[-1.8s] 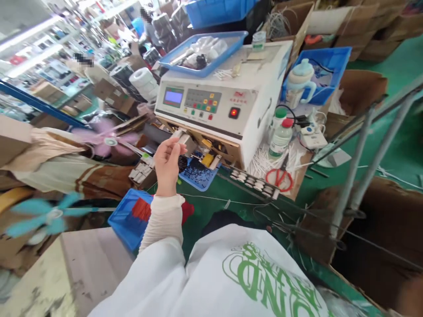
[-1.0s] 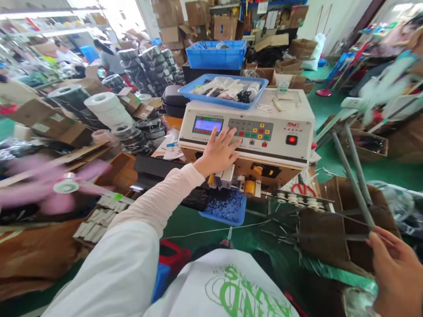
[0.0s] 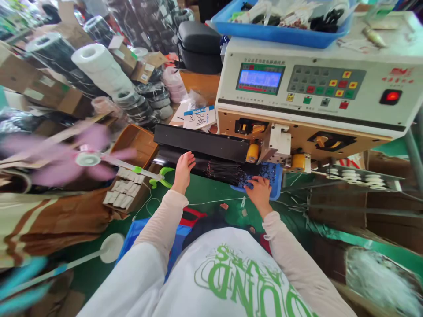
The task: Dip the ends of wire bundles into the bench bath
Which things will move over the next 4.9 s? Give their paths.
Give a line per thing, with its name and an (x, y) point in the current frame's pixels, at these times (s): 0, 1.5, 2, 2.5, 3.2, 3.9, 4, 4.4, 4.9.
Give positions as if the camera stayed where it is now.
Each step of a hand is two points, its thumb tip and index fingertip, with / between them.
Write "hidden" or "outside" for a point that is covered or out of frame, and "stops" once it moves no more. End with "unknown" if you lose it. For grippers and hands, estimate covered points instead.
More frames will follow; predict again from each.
bundle of short black wires: (226, 172) (223, 172) (226, 172) (225, 174) (232, 167) (342, 305) outside outside outside
left hand: (186, 154)/(190, 154) (202, 156)/(212, 155) (228, 187)/(228, 163) (222, 180)/(229, 174) (228, 177)/(233, 172) outside outside outside outside
right hand: (247, 186)/(247, 182) (248, 175)/(247, 167) (258, 185)/(253, 180) (252, 196)/(248, 195) (255, 206)/(252, 203) (312, 304)/(333, 293) outside outside outside

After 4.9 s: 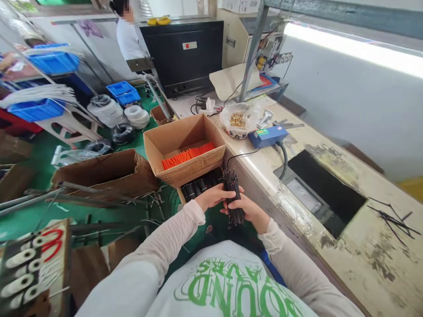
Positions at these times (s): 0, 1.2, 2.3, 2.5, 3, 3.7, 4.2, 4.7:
bundle of short black wires: (233, 197) (270, 169) (268, 153) (270, 154) (268, 157) (266, 158) (261, 149) (262, 151)
left hand: (238, 197)/(243, 194) (278, 167)/(274, 162) (274, 156)/(272, 149) (274, 158)/(273, 148) (271, 161)/(270, 150) (269, 163)/(270, 153) (268, 147)/(264, 145) (267, 148)/(264, 144)
right hand: (229, 206)/(228, 202) (270, 176)/(265, 176) (265, 163)/(266, 152) (265, 163)/(267, 152) (263, 166)/(269, 150) (262, 168)/(269, 148) (274, 160)/(277, 146) (279, 170)/(276, 156)

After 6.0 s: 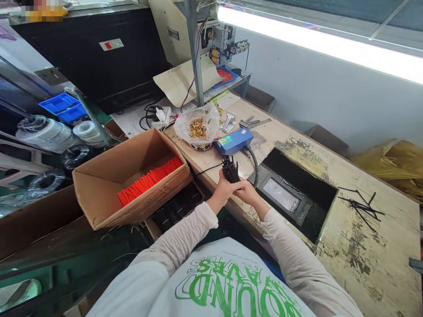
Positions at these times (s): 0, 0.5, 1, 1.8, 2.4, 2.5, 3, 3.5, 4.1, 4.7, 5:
left hand: (246, 184)/(233, 170) (243, 183)/(246, 176) (239, 179)/(239, 172) (244, 176)/(239, 168) (240, 178)/(238, 167) stops
right hand: (230, 191)/(229, 186) (229, 199)/(228, 194) (231, 198)/(229, 196) (232, 184)/(235, 172) (234, 183)/(238, 165) (233, 185)/(240, 164) (235, 185)/(247, 161) (238, 184)/(241, 161) (239, 185)/(235, 160) stops

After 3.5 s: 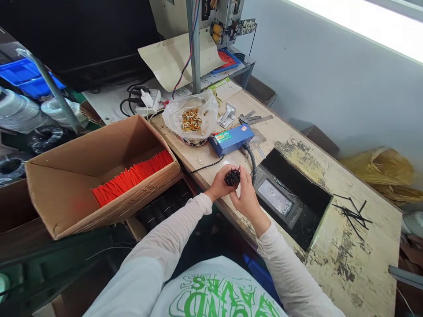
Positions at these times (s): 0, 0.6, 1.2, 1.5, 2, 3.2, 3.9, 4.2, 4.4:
right hand: (234, 190)/(241, 165) (236, 191)/(234, 164) (236, 190)/(236, 163) (235, 189)/(232, 164) (235, 190)/(227, 169) (234, 189)/(224, 170) (235, 189)/(233, 165) (235, 188)/(234, 164) (234, 189)/(239, 162)

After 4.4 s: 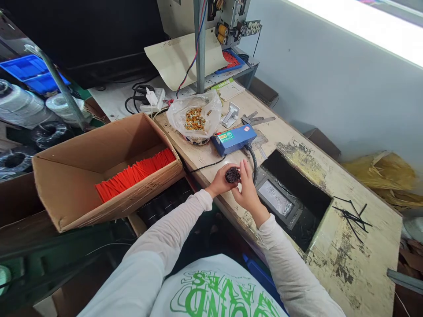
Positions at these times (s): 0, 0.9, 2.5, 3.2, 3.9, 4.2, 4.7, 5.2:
bundle of short black wires: (233, 176) (227, 181) (220, 208) (214, 219) (251, 206) (255, 203) (246, 200) (240, 195)
single short black wire: hidden hidden hidden hidden hidden hidden (302, 189) (296, 200)
left hand: (239, 182)/(240, 168) (238, 179)/(231, 170) (234, 217)/(232, 198) (229, 232)/(225, 214) (269, 213)/(262, 199) (272, 210)/(264, 199) (261, 202)/(255, 189) (253, 196)/(246, 183)
right hand: (236, 188)/(241, 161) (225, 197)/(230, 175) (225, 197)/(227, 196) unknown

